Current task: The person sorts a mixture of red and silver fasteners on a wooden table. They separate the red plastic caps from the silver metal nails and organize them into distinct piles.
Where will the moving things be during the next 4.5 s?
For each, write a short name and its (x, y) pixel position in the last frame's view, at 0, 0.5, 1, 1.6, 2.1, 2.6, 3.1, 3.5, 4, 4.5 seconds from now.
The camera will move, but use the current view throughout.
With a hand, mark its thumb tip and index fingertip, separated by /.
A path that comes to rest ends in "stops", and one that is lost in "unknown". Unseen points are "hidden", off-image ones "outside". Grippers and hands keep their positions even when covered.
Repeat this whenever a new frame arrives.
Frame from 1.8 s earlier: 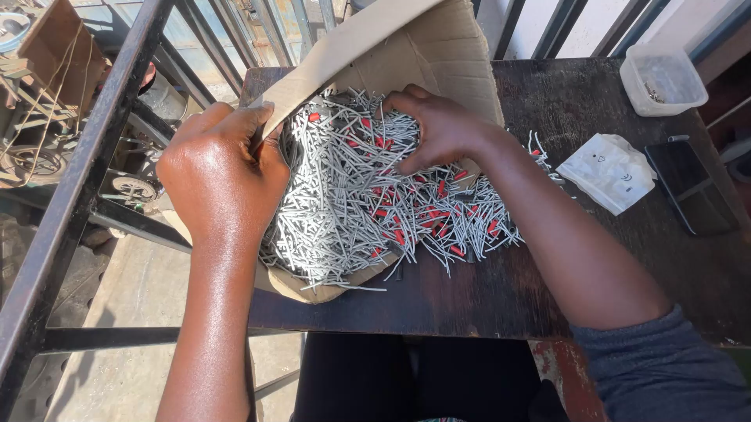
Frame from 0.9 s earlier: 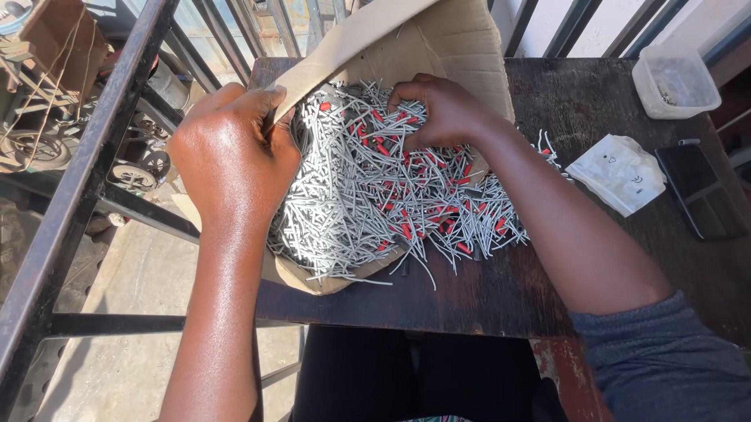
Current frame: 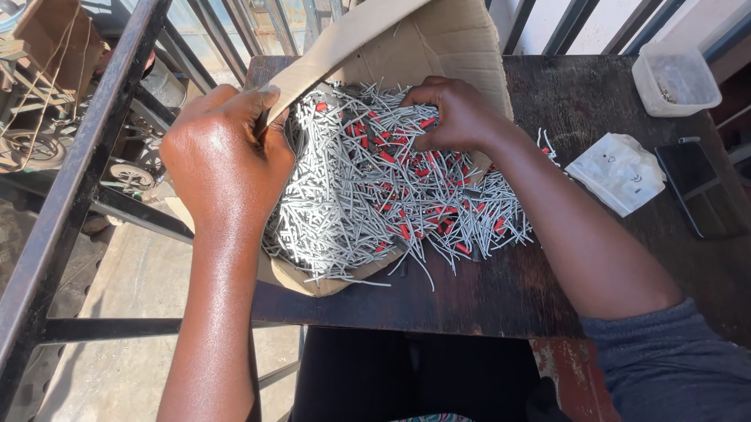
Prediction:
pile of silver nails and red caps: (481, 213) (481, 213) (481, 213) (481, 213) (481, 213) (481, 213) (481, 213) (481, 213) (496, 200) (500, 195)
bunch of nails and caps: (417, 122) (437, 122) (471, 121) (512, 142) (543, 149) (561, 148) (536, 156) hidden hidden hidden
right hand: (418, 146)/(401, 106) (433, 140)/(421, 110) (455, 132)/(456, 107) (498, 145)/(507, 133) (535, 154)/(541, 141) (564, 151)/(565, 139) (521, 163)/(527, 135) (499, 159)/(499, 130) (476, 171)/(491, 162) (514, 176)/(512, 165)

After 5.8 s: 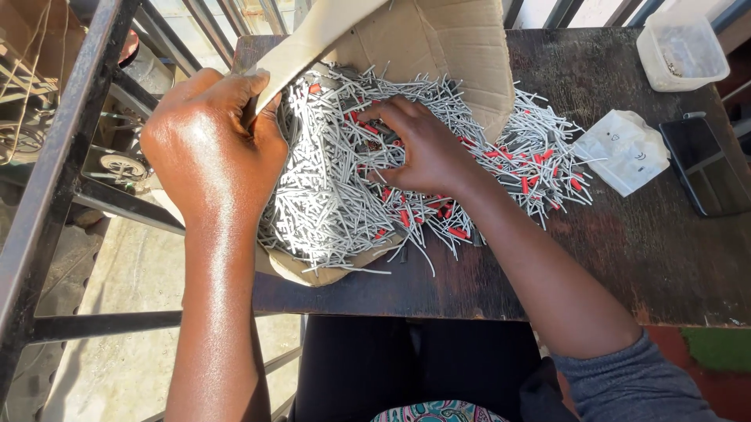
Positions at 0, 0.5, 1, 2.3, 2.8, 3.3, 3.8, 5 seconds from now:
cardboard box of fasteners: (346, 131) (339, 138) (331, 134) (317, 127) (314, 124) (316, 121) (316, 121) (320, 114)
bunch of nails and caps: (378, 141) (367, 140) (355, 133) (340, 100) (392, 41) (532, 45) (550, 121) hidden
left hand: (263, 113)/(267, 83) (258, 96)/(258, 75) (241, 70)/(221, 89) (214, 93)/(212, 89) (220, 87)/(205, 83) (197, 70)/(187, 62) (429, 293)/(407, 248) (424, 180)/(414, 156)
right hand: (371, 180)/(357, 120) (368, 167)/(354, 125) (357, 156)/(337, 117) (340, 113)/(342, 99) (374, 42)/(387, 19) (524, 20)/(528, 13) (535, 124)/(546, 110) (418, 116)/(420, 101)

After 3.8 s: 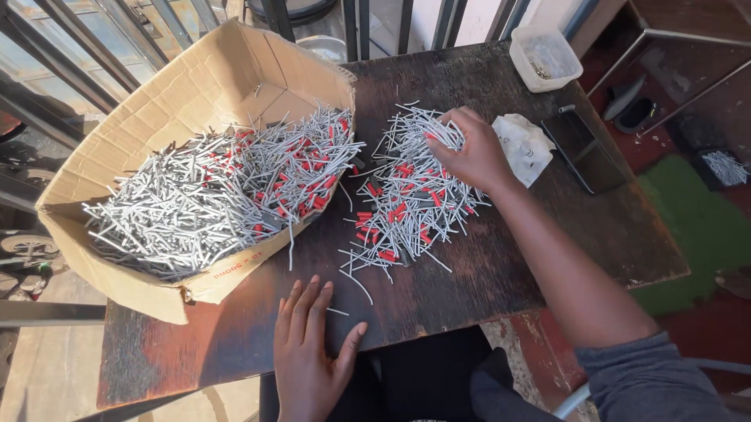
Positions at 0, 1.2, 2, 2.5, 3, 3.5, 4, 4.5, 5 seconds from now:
cardboard box of fasteners: (209, 176) (215, 168) (214, 170) (158, 180) (160, 167) (139, 166) stops
left hand: (361, 326)/(331, 286) (332, 216)/(317, 195) (119, 249)/(47, 244) (124, 307)/(25, 291) (215, 244)/(185, 255) (209, 235)/(189, 259) (243, 245)/(203, 242) (367, 280)/(353, 277) (384, 240)/(377, 238)
right hand: (431, 141)/(438, 127) (316, 153)/(315, 139) (325, 151)/(343, 184) (208, 94)/(238, 130) (236, 78)/(261, 93) (168, 131)/(219, 93) (355, 150)/(346, 123) (431, 269)/(438, 256) (432, 236)/(438, 236)

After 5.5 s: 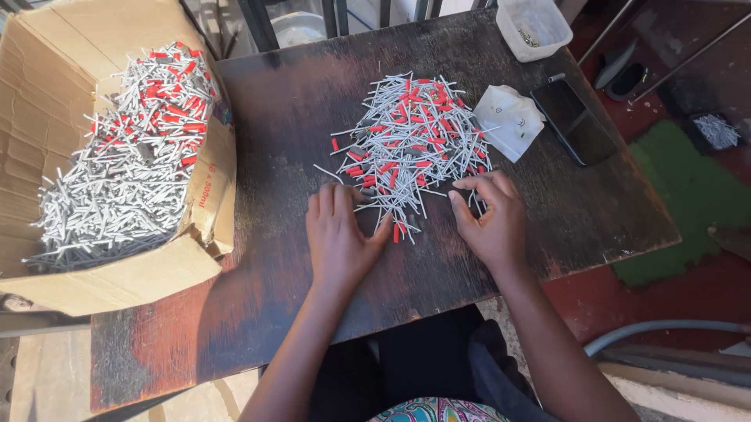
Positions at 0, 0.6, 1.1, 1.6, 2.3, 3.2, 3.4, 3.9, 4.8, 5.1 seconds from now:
pile of silver nails and red caps: (411, 143) (414, 133) (416, 125) (417, 126) (416, 111) stops
red plastic cap: hidden hidden hidden hidden hidden (403, 219) (403, 219) (403, 219) (403, 219) (326, 229)
red plastic cap: hidden hidden hidden hidden hidden (331, 44) (331, 44) (357, 92) (401, 171) (405, 178)
left hand: (388, 223)/(360, 203) (428, 212)/(353, 137) (432, 208)/(362, 118) (425, 231)/(378, 193) (420, 171)/(377, 136) (437, 184)/(355, 103) (414, 206)/(339, 135) (356, 266)/(341, 240) (340, 258)/(310, 223) (317, 230)/(321, 225)
right hand: (454, 195)/(456, 188) (424, 177)/(477, 136) (459, 155)/(488, 113) (425, 222)/(460, 176) (433, 164)/(464, 126) (513, 177)/(541, 141) (495, 191)/(508, 167) (331, 72)/(317, 52) (407, 180)/(416, 176) (409, 182)/(417, 183)

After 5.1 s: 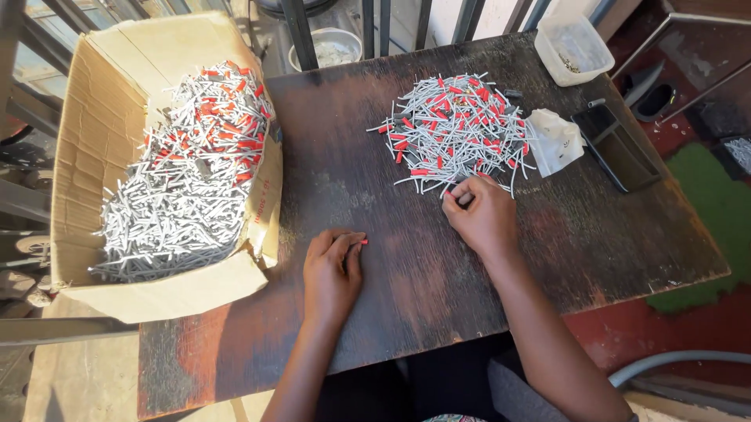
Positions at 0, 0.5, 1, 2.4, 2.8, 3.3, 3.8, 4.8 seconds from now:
red plastic cap: (363, 241) (327, 211) (328, 250) hidden hidden hidden hidden (301, 295)
red plastic cap: (420, 172) (419, 171) (398, 215) hidden hidden hidden hidden hidden
grey plastic cap: hidden hidden (451, 253) (451, 253) (451, 253) (444, 226) hidden hidden
grey plastic cap: hidden hidden (487, 190) (487, 190) (508, 186) (547, 178) (583, 171) hidden
left hand: (359, 242)/(364, 238) (328, 217)/(327, 213) (341, 248)/(335, 248) (310, 289)/(319, 284) stops
right hand: (448, 198)/(456, 199) (420, 181)/(415, 169) (400, 219)/(396, 213) (497, 218)/(497, 197) (499, 192)/(501, 180) (425, 213)/(414, 209) (576, 180)/(580, 162) (497, 178)/(500, 169)

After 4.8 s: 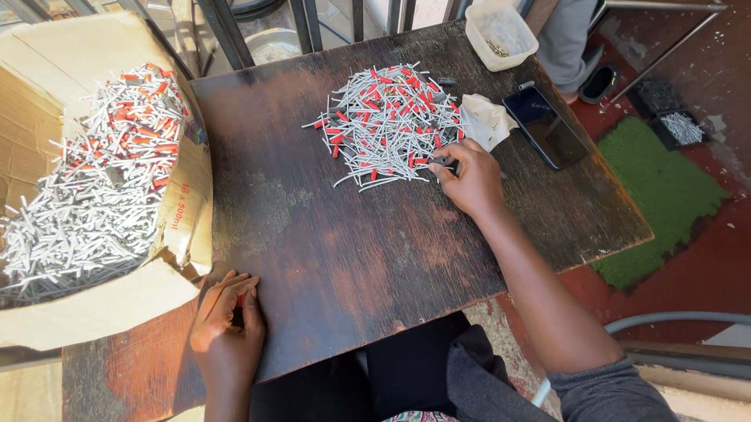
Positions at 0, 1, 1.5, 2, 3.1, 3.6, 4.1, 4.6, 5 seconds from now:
red plastic cap: (239, 301) (239, 300) (238, 300) (238, 300) hidden (242, 299) (256, 284) (270, 270) (281, 260)
grey plastic cap: hidden hidden (523, 183) (511, 194) stops
grey plastic cap: hidden (497, 201) (531, 193) (516, 187) stops
grey plastic cap: (441, 162) (496, 173) (525, 179) stops
red plastic cap: hidden hidden hidden hidden hidden hidden hidden (422, 138) (414, 214)
left hand: (246, 290)/(255, 283) (245, 288)/(255, 281) (244, 284)/(254, 279) (247, 285)/(254, 281) (244, 286)/(253, 280) (246, 291)/(250, 281) (293, 253)/(307, 246) (305, 249)/(304, 237) (375, 188)/(360, 178)
right hand: (433, 166)/(435, 157) (485, 196)/(482, 188) (515, 190)/(523, 173) (557, 92)/(554, 84) (504, 187)/(509, 166) (419, 148)/(416, 129) (432, 167)/(431, 160) (417, 148)/(421, 135) (413, 223)/(413, 208)

